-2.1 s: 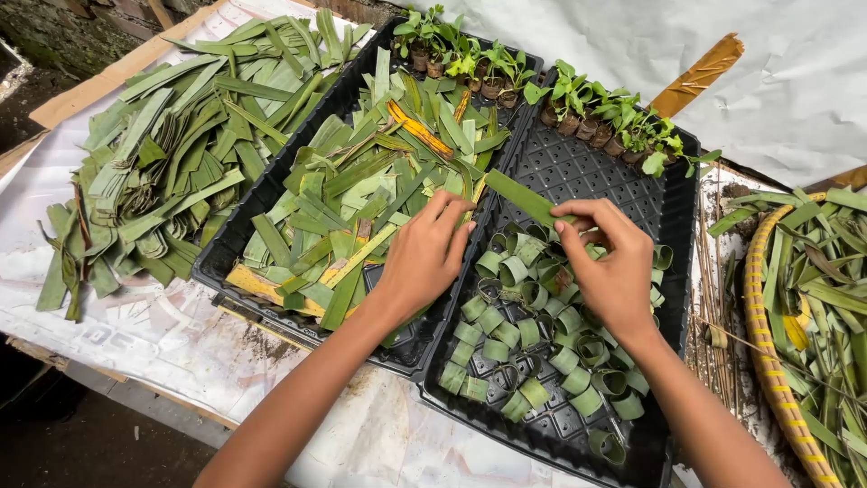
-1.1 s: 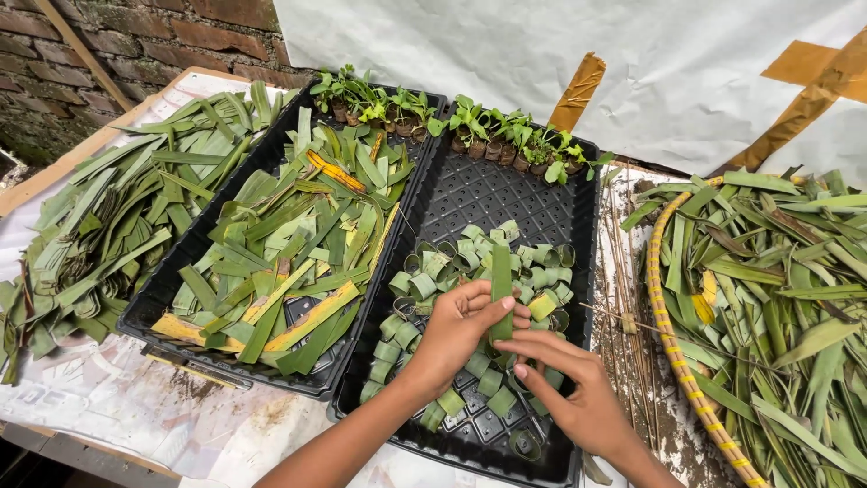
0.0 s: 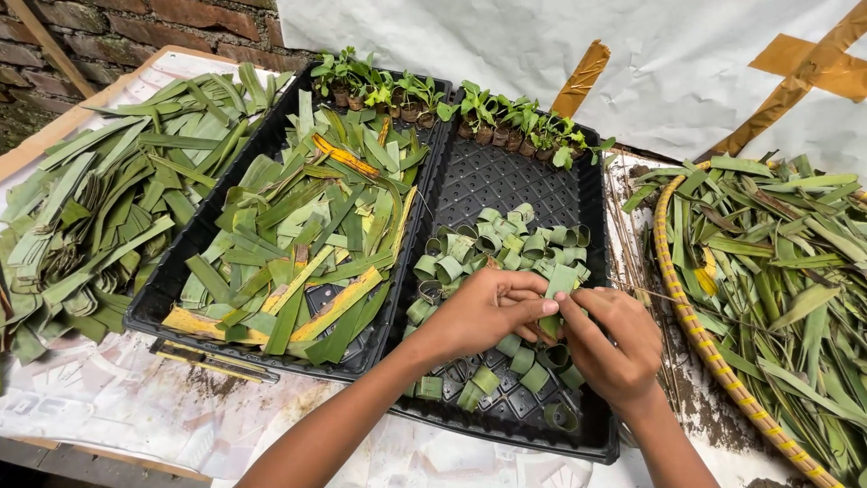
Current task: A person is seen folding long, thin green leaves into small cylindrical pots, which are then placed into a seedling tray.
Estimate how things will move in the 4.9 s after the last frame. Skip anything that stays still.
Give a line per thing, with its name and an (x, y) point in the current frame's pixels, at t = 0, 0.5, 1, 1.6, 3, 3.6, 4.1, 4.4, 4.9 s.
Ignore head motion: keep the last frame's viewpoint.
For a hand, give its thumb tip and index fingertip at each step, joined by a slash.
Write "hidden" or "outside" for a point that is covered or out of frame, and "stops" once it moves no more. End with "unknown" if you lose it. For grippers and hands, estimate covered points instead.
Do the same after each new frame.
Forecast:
short green leaf strip: (558, 287) (587, 228) (562, 223) (529, 233) (553, 222) (542, 225) (528, 215) (527, 216) (538, 219)
long thin brown stick: (680, 301) (680, 301) (680, 301) (680, 301) (680, 301) (680, 301) (680, 301) (665, 306) (649, 278)
left hand: (558, 308)/(564, 314) (563, 243)/(577, 250) (541, 219)/(563, 224) (529, 227)/(536, 225) (544, 235)/(546, 228) (537, 232)/(534, 234) (520, 222)/(521, 226) (520, 222)/(520, 223) (531, 227)/(533, 224)
right hand: (565, 311)/(561, 300) (580, 242)/(593, 238) (570, 224)/(570, 231) (546, 235)/(543, 252) (549, 233)/(559, 242) (551, 233)/(551, 239) (630, 274)/(627, 274) (644, 278)/(639, 303) (567, 239)/(563, 245)

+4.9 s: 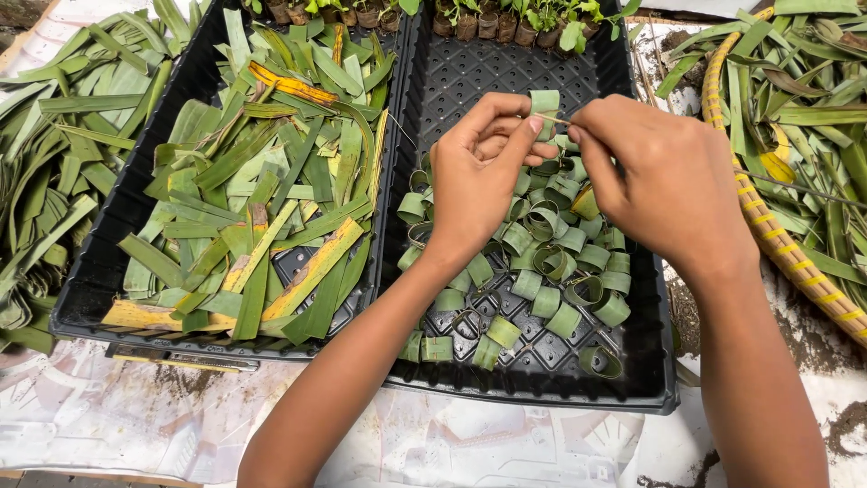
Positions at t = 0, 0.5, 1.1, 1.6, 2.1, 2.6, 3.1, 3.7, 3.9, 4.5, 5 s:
short green leaf strip: (545, 108) (533, 101) (532, 106) (536, 103) (537, 111) (547, 112) (546, 123) (552, 137) (548, 133) stops
long thin brown stick: (718, 165) (678, 183) (674, 207) (676, 222) (653, 205) (701, 172) (715, 162) (713, 172) (709, 182) (703, 169) (698, 175)
left hand: (535, 122)/(538, 118) (533, 119)/(529, 121) (525, 127)/(531, 128) (528, 127)/(534, 127) (535, 140)/(540, 131) (527, 121)/(537, 120) (531, 121)/(541, 124) (542, 133)/(555, 135) (537, 129)/(549, 133) (537, 134)/(545, 138) (536, 129)/(543, 141)
right hand: (589, 131)/(585, 142) (577, 131)/(560, 133) (565, 139)/(557, 146) (559, 135)/(549, 141) (569, 127)/(561, 151) (577, 133)/(570, 126) (580, 126)/(579, 127) (596, 117)/(582, 140) (587, 138)/(585, 141) (582, 137)/(584, 149) (593, 138)/(582, 146)

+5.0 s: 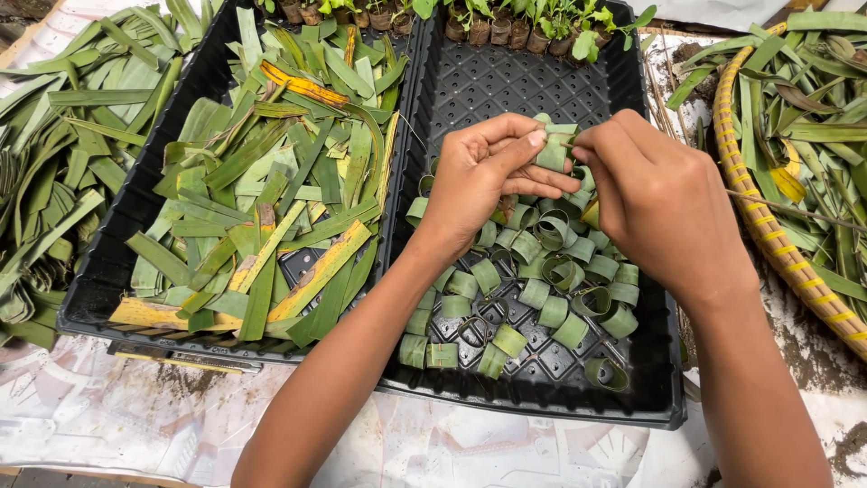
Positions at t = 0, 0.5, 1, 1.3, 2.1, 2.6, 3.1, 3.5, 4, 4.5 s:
short green leaf strip: (555, 146) (567, 130) (587, 129) (583, 131) (571, 133) (563, 119) (573, 127) (552, 147) (533, 166) (496, 156)
long thin brown stick: (726, 191) (736, 201) hidden hidden (783, 202) (785, 195) (795, 211) (790, 189) (765, 199) (717, 191)
left hand: (547, 136)/(553, 148) (563, 147)/(571, 151) (581, 153)/(580, 152) (574, 150)/(572, 159) (565, 142)/(566, 151) (556, 137)/(557, 152) (569, 148)/(571, 155) (549, 159)/(551, 145) (518, 164)/(535, 154) (487, 146)/(513, 134)
right hand: (604, 147)/(593, 155) (593, 145)/(584, 152) (604, 143)/(602, 173) (600, 147)/(598, 177) (640, 131)/(627, 157) (625, 133)/(623, 157) (628, 156)/(627, 170) (661, 154)/(647, 151) (622, 196)/(623, 174) (581, 208)/(579, 189)

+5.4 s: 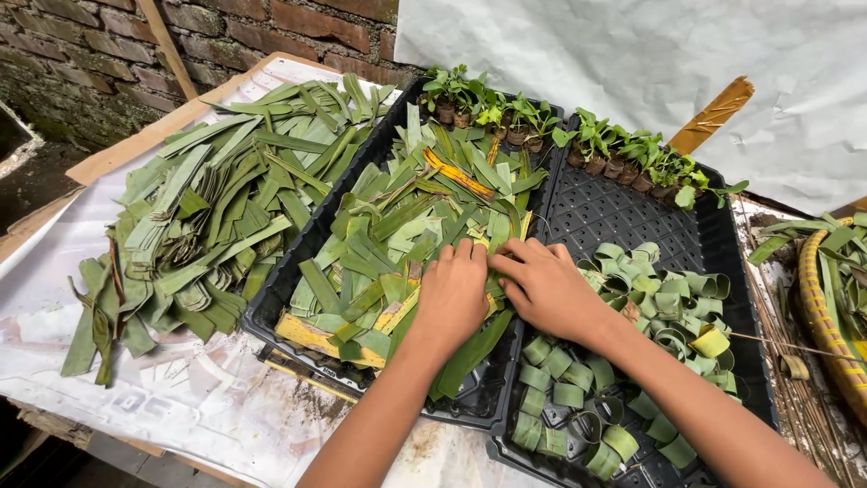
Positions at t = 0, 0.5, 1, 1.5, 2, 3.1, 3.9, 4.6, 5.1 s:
short green leaf strip: hidden hidden hidden (464, 259) (602, 279) (692, 319) (703, 323) (687, 306) (678, 299)
left hand: (472, 284)/(479, 264) (449, 275)/(463, 249) (435, 286)/(451, 258) (441, 267)/(459, 253) (569, 282)/(567, 293) (686, 318)/(689, 312) (695, 309)/(694, 306) (673, 303)/(690, 296) (665, 286)/(679, 279)
right hand: (505, 278)/(494, 276) (491, 285)/(494, 286) (483, 279)/(484, 284) (503, 281)/(472, 271) (677, 321)/(644, 304) (758, 300)/(746, 295) (743, 301)/(723, 284) (716, 308)/(704, 282) (697, 319)/(697, 291)

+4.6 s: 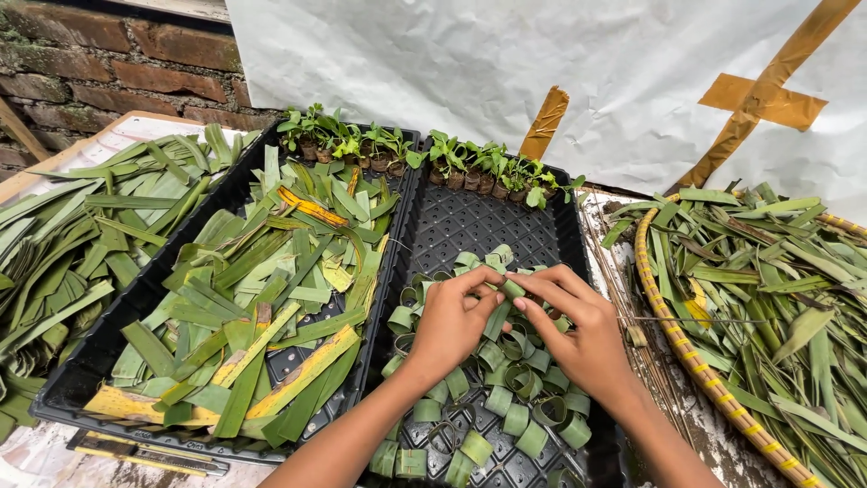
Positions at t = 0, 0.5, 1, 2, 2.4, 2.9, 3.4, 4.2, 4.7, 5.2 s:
long thin brown stick: (680, 320) (680, 320) (680, 320) (680, 320) (680, 320) (680, 320) (677, 321) (672, 322) (652, 366) (660, 373)
short green leaf strip: (505, 301) (502, 295) (504, 294) (525, 289) (531, 294) (523, 287) (499, 291) (519, 287) (522, 284) (531, 285)
left hand: (501, 300)/(513, 291) (495, 285)/(507, 276) (492, 289)/(502, 272) (497, 288)/(505, 276) (523, 299)/(535, 291) (514, 295)/(519, 288) (503, 296)/(507, 289) (513, 298)/(513, 289) (517, 295)/(519, 287) (529, 298)/(527, 284)
right hand: (521, 299)/(507, 276) (514, 312)/(504, 286) (517, 310)/(521, 293) (528, 298)/(536, 309) (535, 293)/(541, 310) (534, 299)/(529, 301) (585, 310)/(585, 292) (559, 308)/(564, 312) (541, 305)/(526, 308) (563, 296)/(537, 300)

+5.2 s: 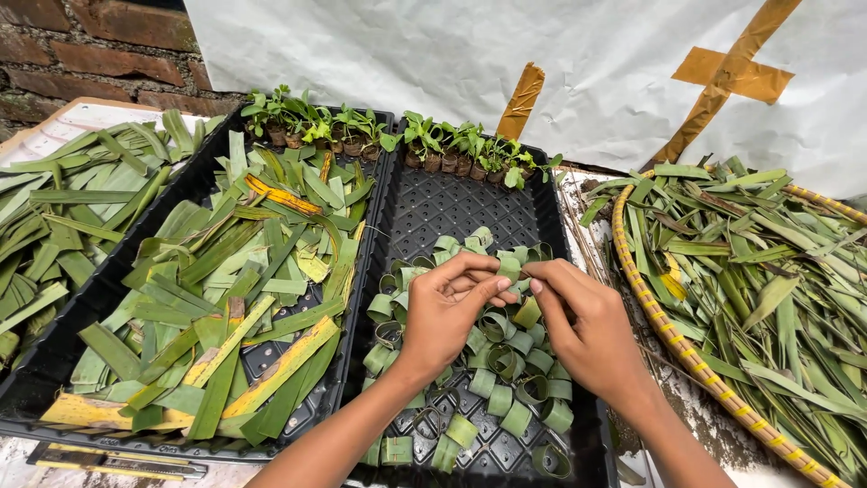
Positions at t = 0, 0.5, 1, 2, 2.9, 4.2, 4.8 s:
long thin brown stick: (637, 346) (633, 347) (615, 325) (616, 344) (596, 341) (595, 327) (601, 316)
short green leaf strip: (508, 267) (504, 267) (485, 257) (498, 275) (494, 270) (486, 274) (493, 270)
left hand: (506, 280)/(504, 266) (503, 280)/(499, 271) (486, 269)/(484, 263) (489, 283)/(493, 287) (483, 279)/(486, 285) (473, 265)/(489, 270) (488, 279)/(497, 272)
right hand: (540, 276)/(515, 281) (525, 291)/(507, 292) (511, 282)/(498, 270) (506, 295)/(502, 307) (503, 284)/(500, 298) (508, 276)/(503, 285) (507, 276)/(500, 281)

